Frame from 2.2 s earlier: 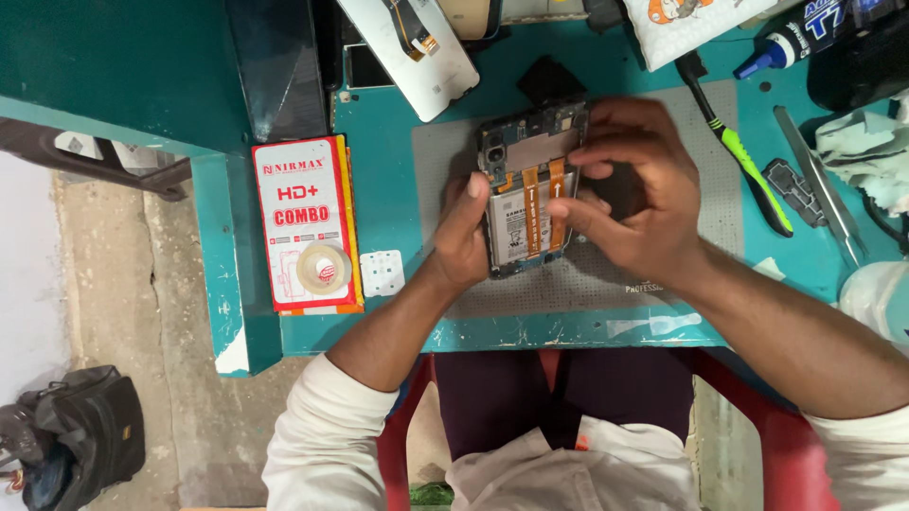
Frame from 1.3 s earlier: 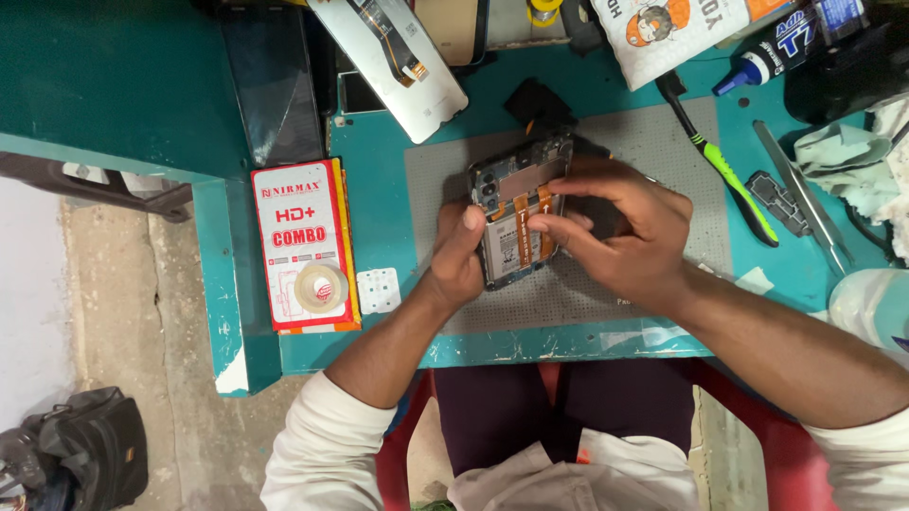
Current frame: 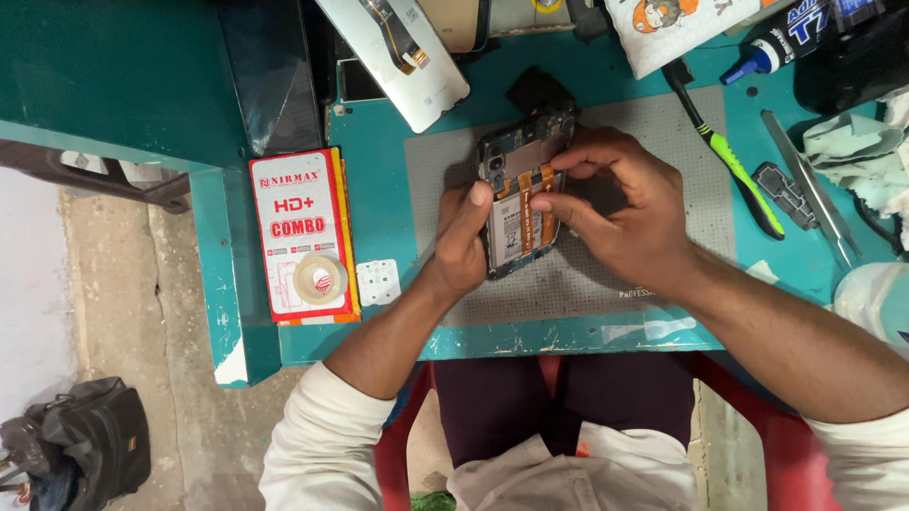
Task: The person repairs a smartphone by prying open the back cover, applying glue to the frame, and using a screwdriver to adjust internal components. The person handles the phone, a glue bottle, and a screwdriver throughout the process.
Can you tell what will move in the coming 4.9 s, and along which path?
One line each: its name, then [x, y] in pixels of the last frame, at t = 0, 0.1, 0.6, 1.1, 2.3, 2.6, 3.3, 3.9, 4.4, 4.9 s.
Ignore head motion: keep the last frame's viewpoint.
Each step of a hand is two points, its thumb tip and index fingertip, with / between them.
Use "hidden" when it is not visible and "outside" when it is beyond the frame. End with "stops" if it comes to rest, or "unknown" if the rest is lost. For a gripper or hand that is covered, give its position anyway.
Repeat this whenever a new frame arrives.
opened smartphone with exposed battery: [524, 190] [525, 191] [529, 185] [526, 185] [528, 184] [521, 180] [446, 141] [451, 174] [490, 183] [500, 179]
black bottle with white label: [855, 68] [855, 68] [855, 68] [855, 68] [855, 68] [855, 68] [901, 62] outside [640, 97] [631, 113]
left hand: [481, 185]/[536, 193] [481, 182]/[537, 190] [487, 186]/[539, 191] [492, 201]/[527, 218] [492, 209]/[531, 225] [479, 197]/[527, 180] [376, 140]/[469, 91] [377, 156]/[487, 132] [444, 159]/[535, 144] [519, 205]/[516, 147]
right hand: [539, 208]/[560, 166] [536, 204]/[559, 159] [506, 230]/[524, 179] [506, 233]/[527, 183] [510, 234]/[537, 191] [513, 253]/[531, 213] [762, 87]/[897, 27] [849, 79]/outside [616, 114]/[672, 41] [601, 132]/[664, 68]

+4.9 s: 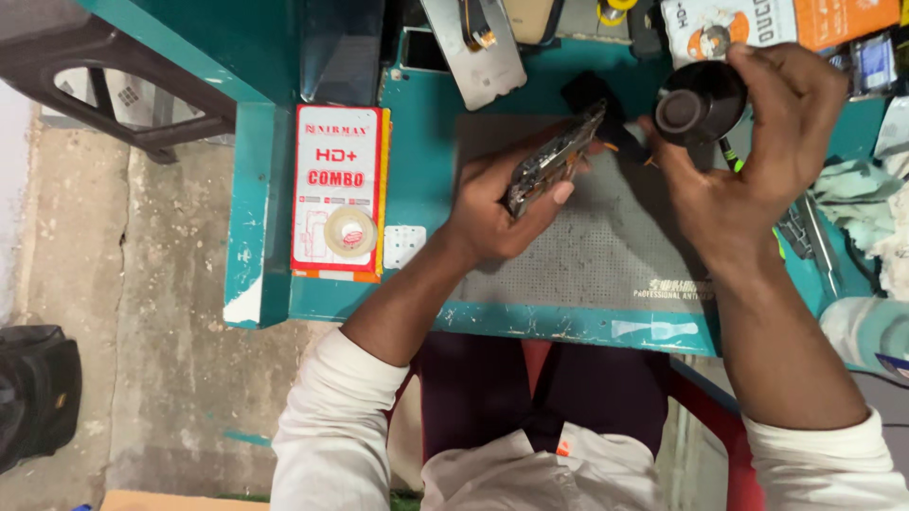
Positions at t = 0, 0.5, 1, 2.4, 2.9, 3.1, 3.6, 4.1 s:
opened smartphone with exposed battery: [554, 159] [521, 143] [525, 142] stops
black bottle with white label: [703, 102] [700, 109] [642, 142] [633, 151] [634, 152] [635, 154] [645, 146] [640, 154]
left hand: [569, 185]/[574, 131] [523, 151]/[511, 130] [514, 152]/[500, 119] [515, 171]/[504, 116] stops
right hand: [652, 128]/[734, 68] [647, 146]/[728, 73] [613, 164]/[656, 106] [590, 168]/[568, 157] [605, 158]/[567, 158] [615, 153]/[569, 158] [622, 155]/[588, 139] [594, 167]/[569, 145]

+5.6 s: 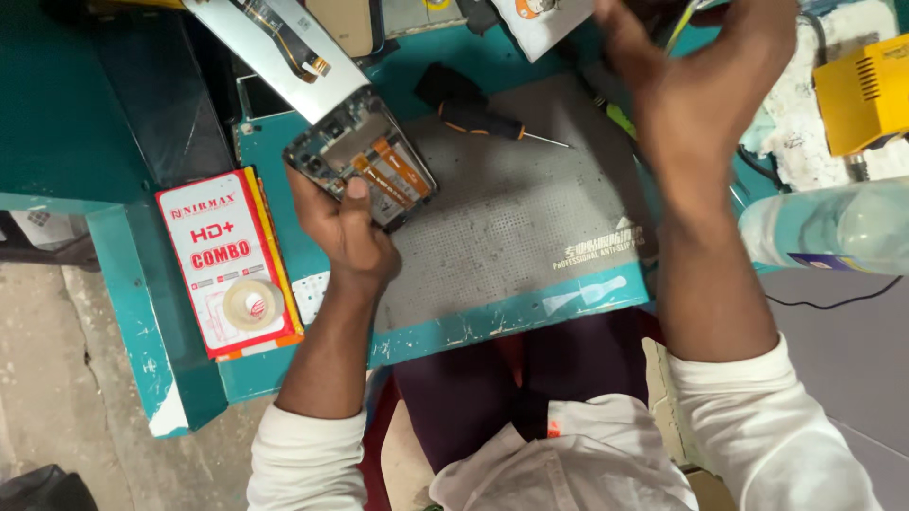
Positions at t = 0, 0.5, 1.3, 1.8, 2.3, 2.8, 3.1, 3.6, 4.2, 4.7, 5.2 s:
opened smartphone with exposed battery: [364, 159] [360, 150] [356, 149] [377, 143] [389, 142] [399, 137] [395, 134] [391, 139] [391, 140] [390, 136] [381, 134]
green and black toothbrush: [615, 114] [615, 114] [590, 79] [572, 65] [431, 138] [444, 143] [442, 135] [439, 155] [460, 154] [442, 150] [440, 149]
left hand: [357, 178]/[341, 137] [329, 185]/[328, 126] [342, 164]/[323, 120] [358, 160]/[351, 123] [362, 165]/[360, 113] [369, 158]/[374, 119] [366, 156]/[369, 110] [364, 160]/[367, 115] [363, 155]/[367, 119] stops
right hand: [615, 29]/outside [657, 64]/[674, 65] [574, 93]/[598, 82] [563, 80]/[554, 43] [427, 142]/[383, 118] [432, 149]/[405, 129] [431, 141]/[409, 125] [418, 158]/[405, 139] [456, 148]/[427, 140] [424, 152]/[405, 132] [427, 158]/[415, 142]

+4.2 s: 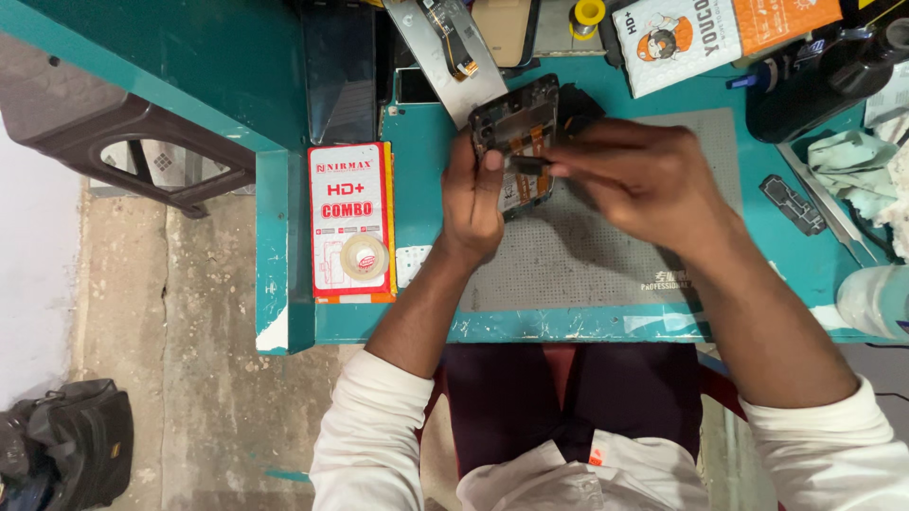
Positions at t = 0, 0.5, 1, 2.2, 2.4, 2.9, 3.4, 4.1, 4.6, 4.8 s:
green and black toothbrush: [571, 170] [557, 164] [554, 163] [551, 166] [550, 167] [548, 170] [555, 169] [562, 159] [551, 166] [550, 164]
right hand: [576, 161]/[554, 148] [548, 158]/[539, 137] [549, 165]/[543, 148] [540, 164]/[532, 141] [537, 166]/[530, 142] [543, 171]/[530, 147] [550, 172]/[539, 141] [543, 161]/[537, 134] stops

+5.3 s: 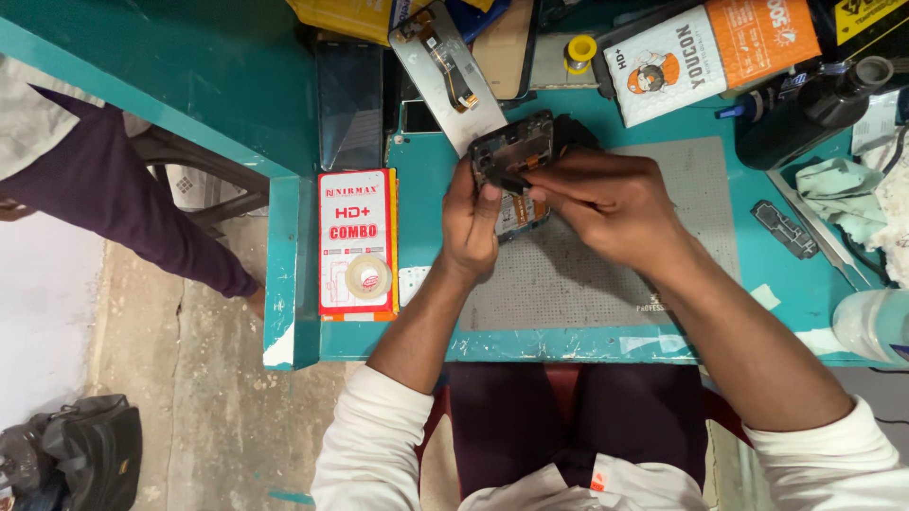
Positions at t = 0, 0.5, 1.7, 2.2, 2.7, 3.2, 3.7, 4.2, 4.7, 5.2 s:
opened smartphone with exposed battery: [514, 173] [518, 173] [514, 176] [515, 174] [516, 174] [517, 173] [526, 178] [539, 238] [548, 237] [554, 245]
green and black toothbrush: [554, 194] [558, 187] [558, 189] [549, 198] [550, 192] [555, 195] [601, 181] [611, 256] [590, 273] [598, 280]
left hand: [491, 185]/[500, 149] [494, 186]/[497, 144] [490, 189]/[492, 131] [490, 186]/[491, 132] [496, 187]/[496, 137] [496, 186]/[494, 136] [498, 180]/[508, 150] [514, 242]/[528, 216] [521, 252]/[536, 240] [535, 264]/[543, 233]
right hand: [537, 194]/[529, 169] [542, 181]/[538, 159] [543, 181]/[540, 163] [527, 188]/[529, 167] [535, 187]/[532, 170] [535, 194]/[533, 174] [573, 179]/[573, 162] [581, 250]/[578, 229] [560, 258]/[562, 236] [570, 273]/[568, 250]

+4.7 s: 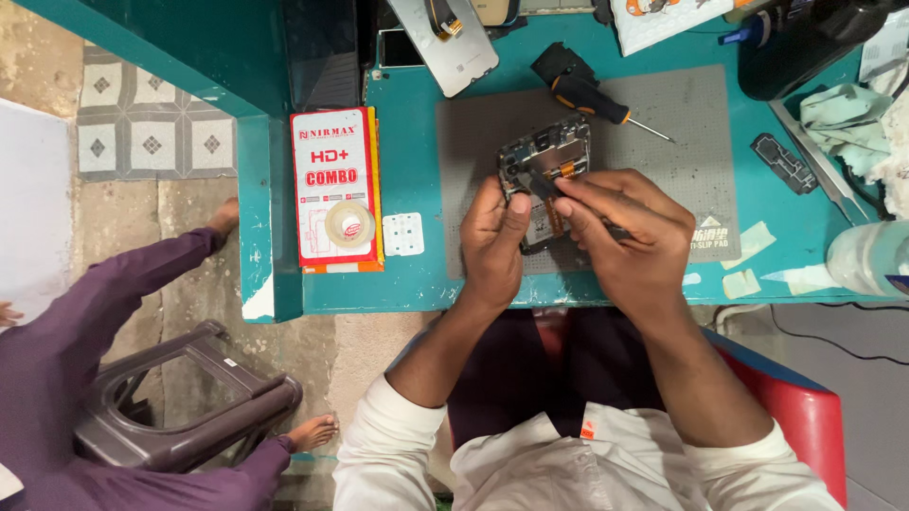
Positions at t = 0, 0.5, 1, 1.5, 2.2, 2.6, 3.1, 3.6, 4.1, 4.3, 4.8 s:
green and black toothbrush: [596, 219] [605, 225] [676, 205] [746, 154] [748, 145] stops
left hand: [519, 199]/[534, 186] [534, 211]/[542, 178] [509, 195]/[524, 168] [503, 184]/[515, 163] [515, 197]/[526, 177] [518, 197]/[528, 178] [527, 203]/[538, 184] [514, 196]/[524, 181] stops
right hand: [562, 204]/[564, 179] [573, 219]/[571, 194] [646, 189]/[647, 173] [710, 159]/[730, 113] [603, 72]/[586, 50] [594, 76]/[579, 50] [590, 79]/[574, 58] [587, 94]/[571, 77] [589, 137]/[569, 132] [579, 161]/[574, 139] [578, 162]/[571, 136]

